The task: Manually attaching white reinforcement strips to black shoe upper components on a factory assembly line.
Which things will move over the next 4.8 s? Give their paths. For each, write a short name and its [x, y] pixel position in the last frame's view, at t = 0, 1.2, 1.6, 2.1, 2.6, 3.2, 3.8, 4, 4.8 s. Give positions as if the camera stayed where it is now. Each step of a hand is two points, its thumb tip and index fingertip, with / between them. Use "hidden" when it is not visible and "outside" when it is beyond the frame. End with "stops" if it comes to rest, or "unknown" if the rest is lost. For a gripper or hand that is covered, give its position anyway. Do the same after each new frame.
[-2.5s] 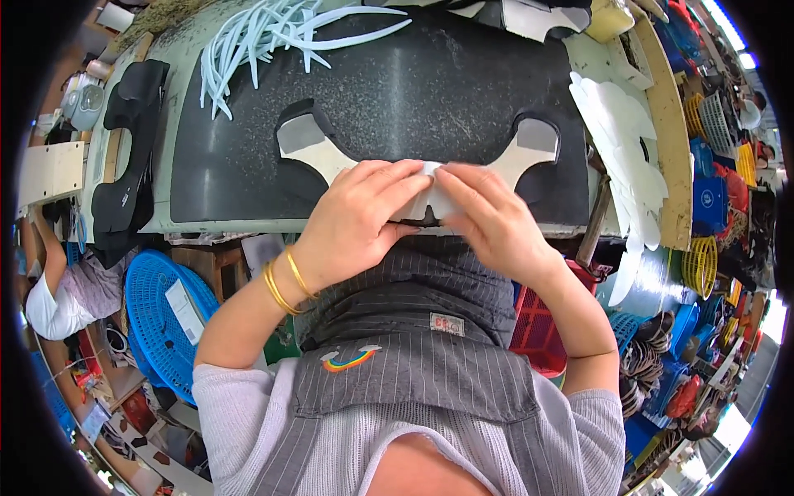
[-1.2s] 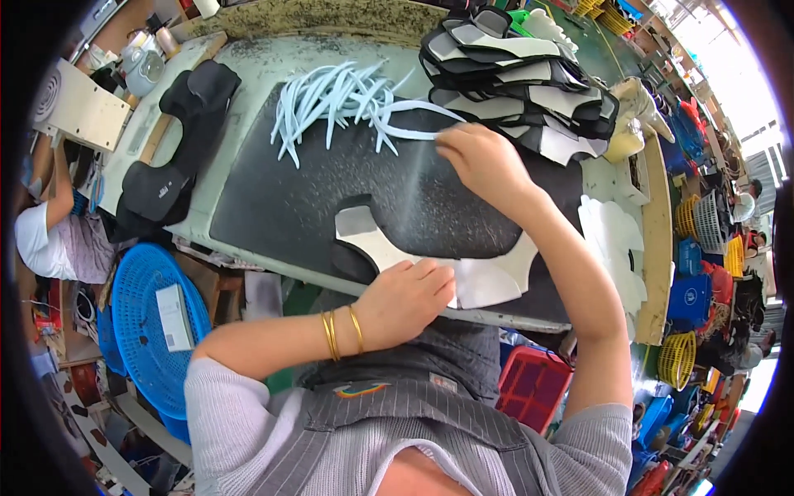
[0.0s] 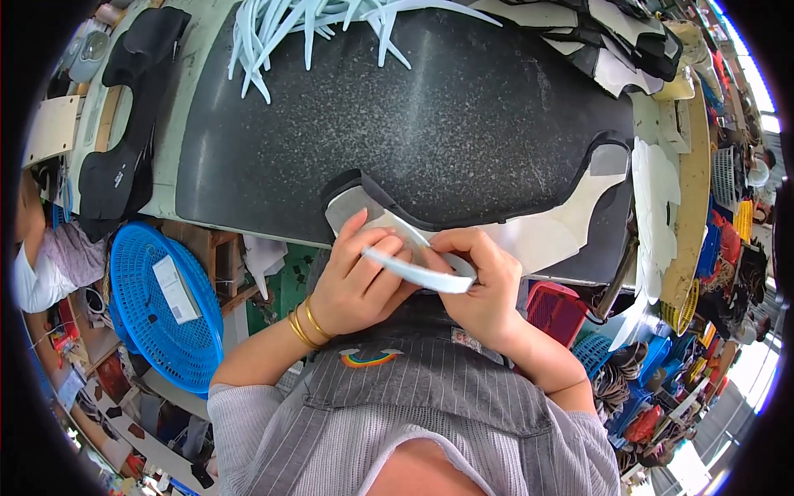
black shoe upper with pale backing: [478, 246] [479, 259] [484, 252] [476, 249] [472, 245] [468, 250] [471, 254] [478, 250] [506, 234]
light blue foam strip: [422, 275] [474, 227] [487, 224] [480, 220] [479, 220] [478, 227] [481, 230] [485, 228] [509, 223]
left hand: [410, 280]/[408, 250] [455, 285]/[466, 253] [474, 318]/[490, 237] [505, 306]/[499, 227] [539, 307]/[521, 232] [533, 297]/[532, 233] [530, 302]/[543, 220] [525, 289]/[546, 221] [445, 283]/[472, 276]
right hand: [426, 252]/[441, 246] [491, 234]/[496, 221] [530, 243]/[534, 231] [521, 229]/[529, 218] [551, 222]/[557, 213] [565, 208]/[568, 200] [563, 203]/[566, 195] [564, 201]/[574, 189] [539, 178]/[501, 155]

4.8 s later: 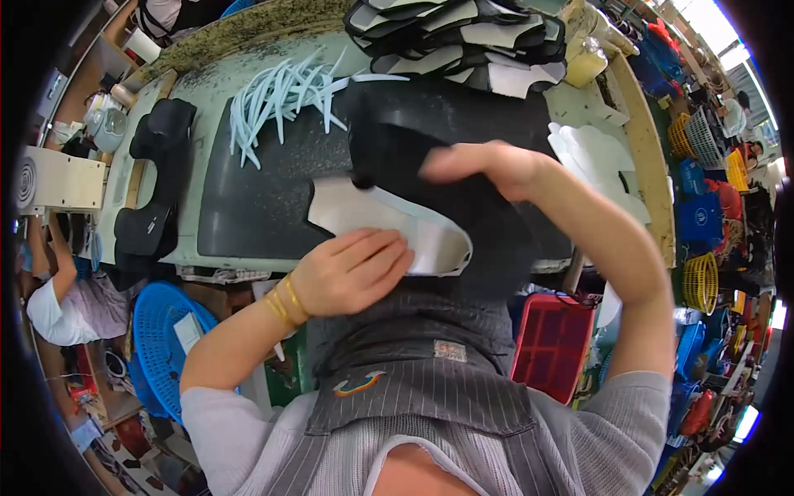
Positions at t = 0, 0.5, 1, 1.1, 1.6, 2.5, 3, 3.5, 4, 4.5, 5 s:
black shoe upper with pale backing: [428, 223] [400, 231] [405, 236] [405, 238] [408, 245] [407, 240] [401, 238] [391, 236] [404, 246] [421, 251] [413, 251]
left hand: [388, 272]/[406, 260] [403, 232]/[419, 202] [380, 241]/[385, 225] [379, 241]/[385, 226] [401, 271]/[399, 242] [437, 280]/[446, 242] [434, 277]/[446, 249] [454, 237]/[449, 233] [460, 276]/[472, 245] [466, 275]/[481, 244] [464, 273]/[482, 241]
right hand: [438, 172]/[418, 170] [431, 236]/[428, 224] [439, 255]/[426, 225] [441, 257]/[424, 227] [446, 259]/[427, 229] [459, 289]/[467, 256] [460, 288]/[464, 248] [460, 281]/[475, 232] [487, 214]/[490, 214] [494, 225]/[497, 214] [486, 217]/[490, 212]

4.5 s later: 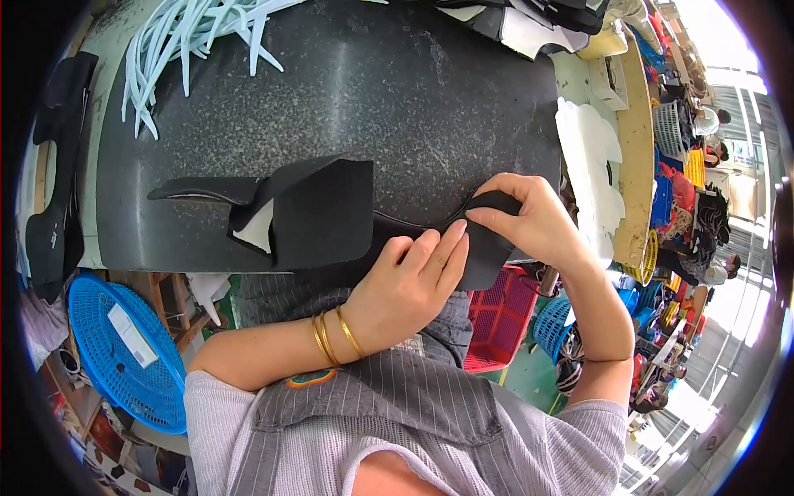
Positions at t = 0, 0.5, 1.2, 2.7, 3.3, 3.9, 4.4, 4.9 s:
black shoe upper with pale backing: [378, 242] [369, 245] [358, 241] [348, 225] [377, 209] [382, 224] [387, 222] [379, 223]
left hand: [435, 275]/[458, 240] [433, 272]/[458, 236] [424, 268]/[466, 225] [306, 265]/[293, 214] [277, 204]/[255, 182] [245, 186]/[238, 186] [263, 174]/[234, 194] [251, 188]/[245, 181]
right hand: [474, 215]/[477, 198] [467, 206]/[474, 201] [467, 242]/[484, 214] [359, 227]/[356, 215] [316, 249]/[333, 236] [311, 270]/[281, 202] [294, 262]/[273, 202] [292, 247]/[272, 203]

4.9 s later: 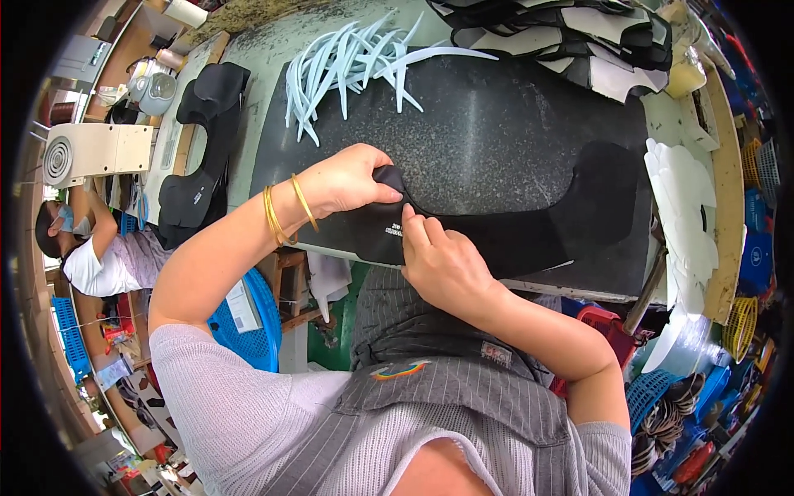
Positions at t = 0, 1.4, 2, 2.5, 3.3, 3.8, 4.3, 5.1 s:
black shoe upper with pale backing: [494, 243] [494, 243] [497, 246] [499, 246] [495, 245] [502, 239] [476, 235] [481, 237]
left hand: [396, 198]/[392, 192] [398, 192]/[396, 183] [401, 190]/[395, 175] [391, 191]/[382, 165] [391, 168]/[371, 147] [380, 186]/[386, 174] [388, 261]/[404, 202] [462, 280]/[496, 257]
right hand: [421, 250]/[412, 211] [418, 252]/[412, 207] [418, 263]/[411, 205] [417, 272]/[409, 199] [421, 262]/[407, 190] [398, 245]/[388, 191] [467, 280]/[454, 253] [531, 296]/[541, 240]

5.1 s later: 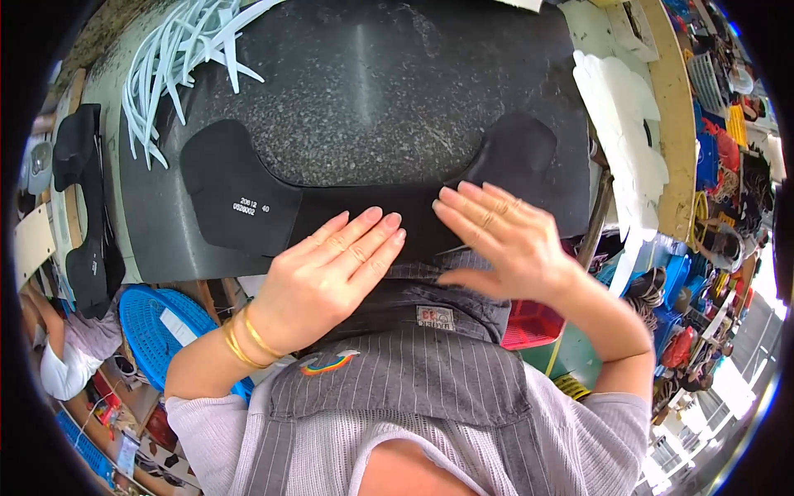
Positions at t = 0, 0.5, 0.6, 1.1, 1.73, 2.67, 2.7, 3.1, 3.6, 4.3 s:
black shoe upper with pale backing: [370, 213] [303, 234] [291, 254] [285, 295] [303, 326] [107, 182] [108, 182] [124, 187] [176, 347] [199, 282]
stack of black lined shoe uppers: [92, 205] [92, 205] [92, 205] [92, 205] [92, 205] [113, 215] [114, 214] [128, 199] [178, 352] [202, 286]
left hand: [361, 273]/[393, 234] [277, 296]/[268, 222] [258, 305]/[245, 224] [248, 302]/[263, 270] [234, 290]/[274, 317] [111, 185]/[106, 178] [111, 184]/[107, 182] [118, 187]/[91, 185] [183, 345]/[163, 338] [203, 280]/[191, 295]
right hand: [452, 262]/[447, 198] [469, 201]/[440, 167] [352, 236]/[335, 203] [322, 306]/[309, 267] [341, 351]/[284, 302] [417, 169]/[417, 201] [416, 169]/[417, 202] [418, 176]/[413, 204] [433, 187]/[430, 211] [398, 226]/[397, 234]

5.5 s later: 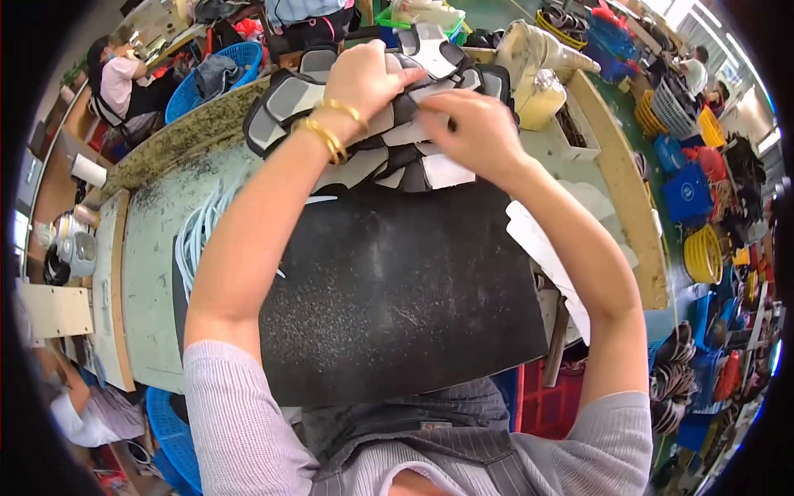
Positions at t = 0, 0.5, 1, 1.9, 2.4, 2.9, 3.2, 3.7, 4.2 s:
black shoe upper with pale backing: [416, 89] [453, 168] [381, 346] [370, 337] stops
white notched reinforcement piece: hidden hidden hidden [594, 265] [606, 262] [526, 424] [412, 395] [355, 378] [356, 383]
left hand: [422, 77]/[382, 52] [428, 261]/[388, 197] [375, 397]/[344, 360] [576, 322]/[577, 289] [585, 319]/[580, 283] [473, 431]/[484, 413] [379, 439]/[372, 404] [315, 384]/[303, 363] [315, 388]/[310, 375]
right hand: [424, 121]/[427, 92] [418, 186]/[463, 182] [367, 348]/[379, 336] [605, 270]/[614, 268] [627, 255]/[622, 257] [507, 406]/[533, 363] [456, 378]/[462, 356] [388, 370]/[377, 344] [388, 368]/[378, 345]

